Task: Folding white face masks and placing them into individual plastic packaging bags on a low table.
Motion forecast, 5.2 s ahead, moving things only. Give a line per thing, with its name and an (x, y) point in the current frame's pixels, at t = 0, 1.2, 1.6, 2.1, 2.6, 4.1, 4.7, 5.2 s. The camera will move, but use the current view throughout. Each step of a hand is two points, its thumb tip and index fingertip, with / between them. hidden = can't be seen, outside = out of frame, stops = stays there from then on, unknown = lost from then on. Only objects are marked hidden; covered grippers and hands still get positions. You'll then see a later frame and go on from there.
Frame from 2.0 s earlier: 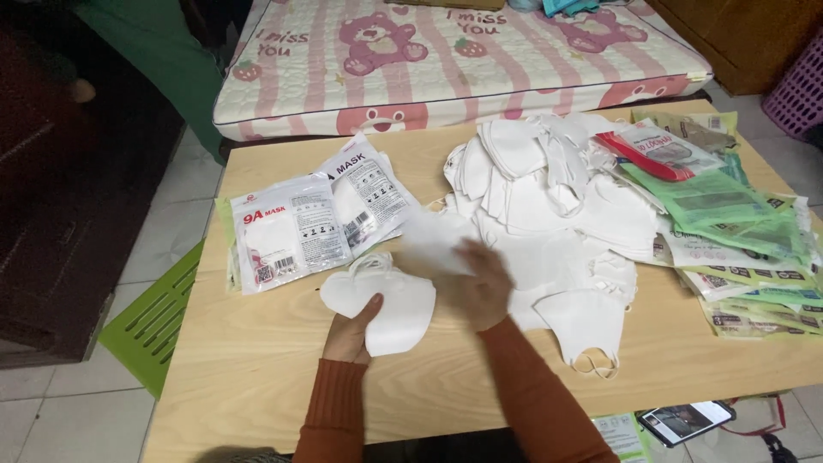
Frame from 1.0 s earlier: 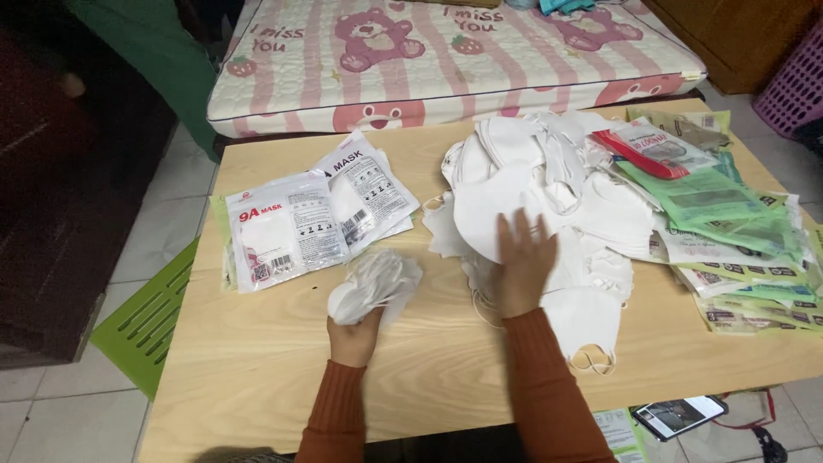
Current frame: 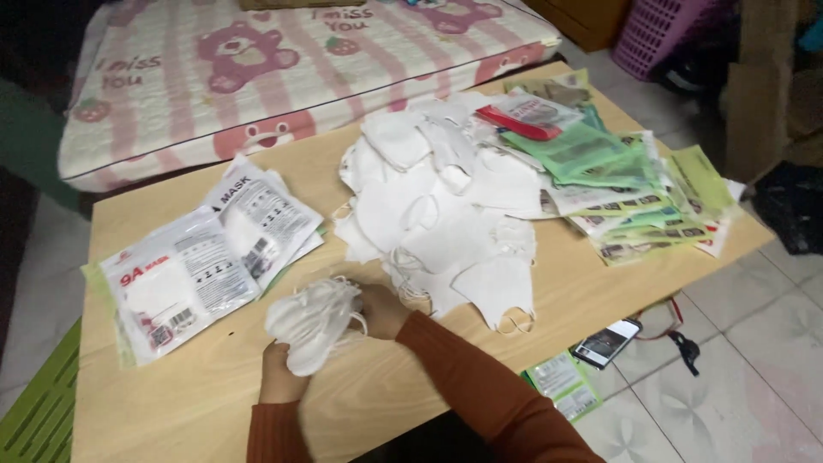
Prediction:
stack of white face masks: (312, 322) (304, 325) (239, 325) (293, 313) (436, 277) (389, 331) (394, 317) (400, 330)
green Bao An plastic bag: (581, 154) (574, 152) (458, 250) (364, 331) (341, 324) (311, 337) (303, 334) (308, 340)
left hand: (310, 354)/(309, 339) (322, 346)/(320, 345) (274, 339)/(258, 323) (326, 321)/(313, 326) (390, 353)/(375, 320) (354, 345)/(346, 329) (339, 331)/(341, 330) (359, 338)/(350, 327)
right hand: (341, 326)/(332, 299) (594, 165)/(598, 160) (437, 253)/(424, 206) (330, 328)/(332, 295) (454, 283)/(461, 273) (398, 338)/(414, 286) (386, 356)/(355, 335) (426, 337)/(446, 293)

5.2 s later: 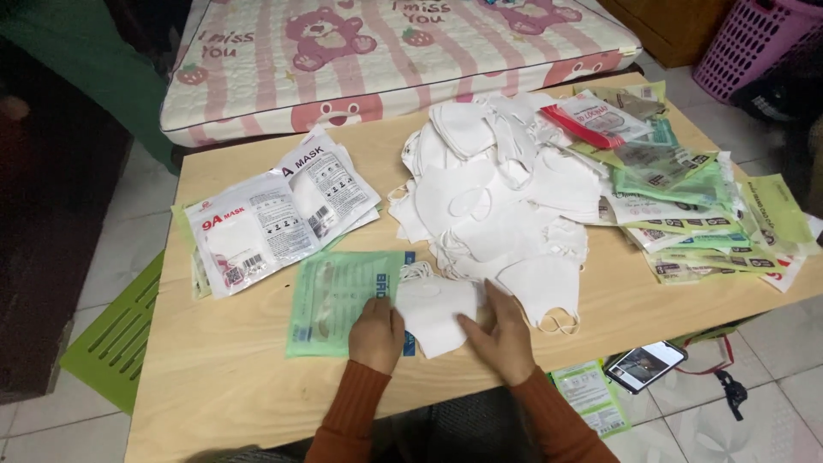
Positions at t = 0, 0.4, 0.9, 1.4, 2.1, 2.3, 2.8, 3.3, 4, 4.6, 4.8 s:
stack of white face masks: (436, 310) (435, 309) (438, 309) (450, 304) (445, 315) (417, 312) hidden hidden hidden hidden hidden
green Bao An plastic bag: (348, 304) (356, 308) (359, 307) (371, 303) (393, 313) (397, 314) (424, 385) (400, 323) (354, 309) (257, 217) (255, 220)
left hand: (395, 310)/(387, 299) (397, 312)/(389, 300) (398, 312)/(391, 300) (402, 314)/(401, 303) (431, 334)/(428, 316) (439, 341)/(435, 320) (409, 336)/(380, 291) (344, 293)/(354, 293) (296, 288)/(294, 284) (197, 314)/(167, 304) (218, 307)/(191, 296)
right hand: (460, 321)/(486, 283) (452, 310)/(487, 269) (471, 326)/(499, 292) (475, 320)/(496, 287) (453, 320)/(461, 286) (447, 321)/(448, 288) (439, 356)/(432, 351) (434, 299)/(436, 281) (384, 329)/(390, 315) (289, 221)/(307, 196) (297, 222)/(311, 193)

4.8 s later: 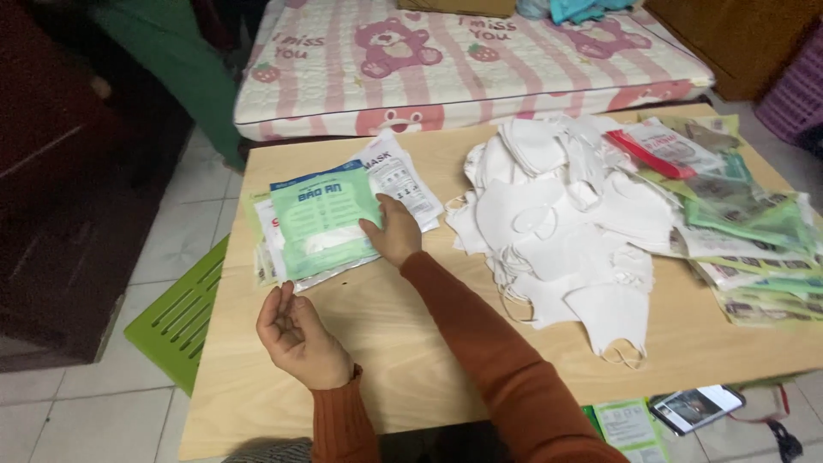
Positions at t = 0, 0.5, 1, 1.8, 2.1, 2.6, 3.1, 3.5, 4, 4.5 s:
green Bao An plastic bag: (327, 219) (341, 231) (329, 222) (327, 203) (326, 201) (334, 202) stops
single white face mask: (518, 212) (518, 212) (518, 212) (518, 212) (518, 212) (518, 212) (521, 212) (489, 255) (441, 301) (441, 295)
left hand: (302, 304)/(278, 291) (394, 299)/(346, 277) (347, 272)/(345, 226) (338, 271)/(338, 212) (322, 269)/(329, 211) (450, 274)/(434, 255) (434, 276)/(433, 269) (439, 271)/(425, 254) (431, 276)/(419, 257) (423, 279)/(428, 262)
right hand: (365, 224)/(380, 197) (510, 260)/(516, 231) (498, 264)/(499, 236) (497, 260)/(502, 236) (498, 258)/(503, 237) (499, 250)/(499, 245) (503, 245)/(500, 237) (483, 268)/(484, 256) (467, 268)/(464, 263) (521, 256)/(538, 233)

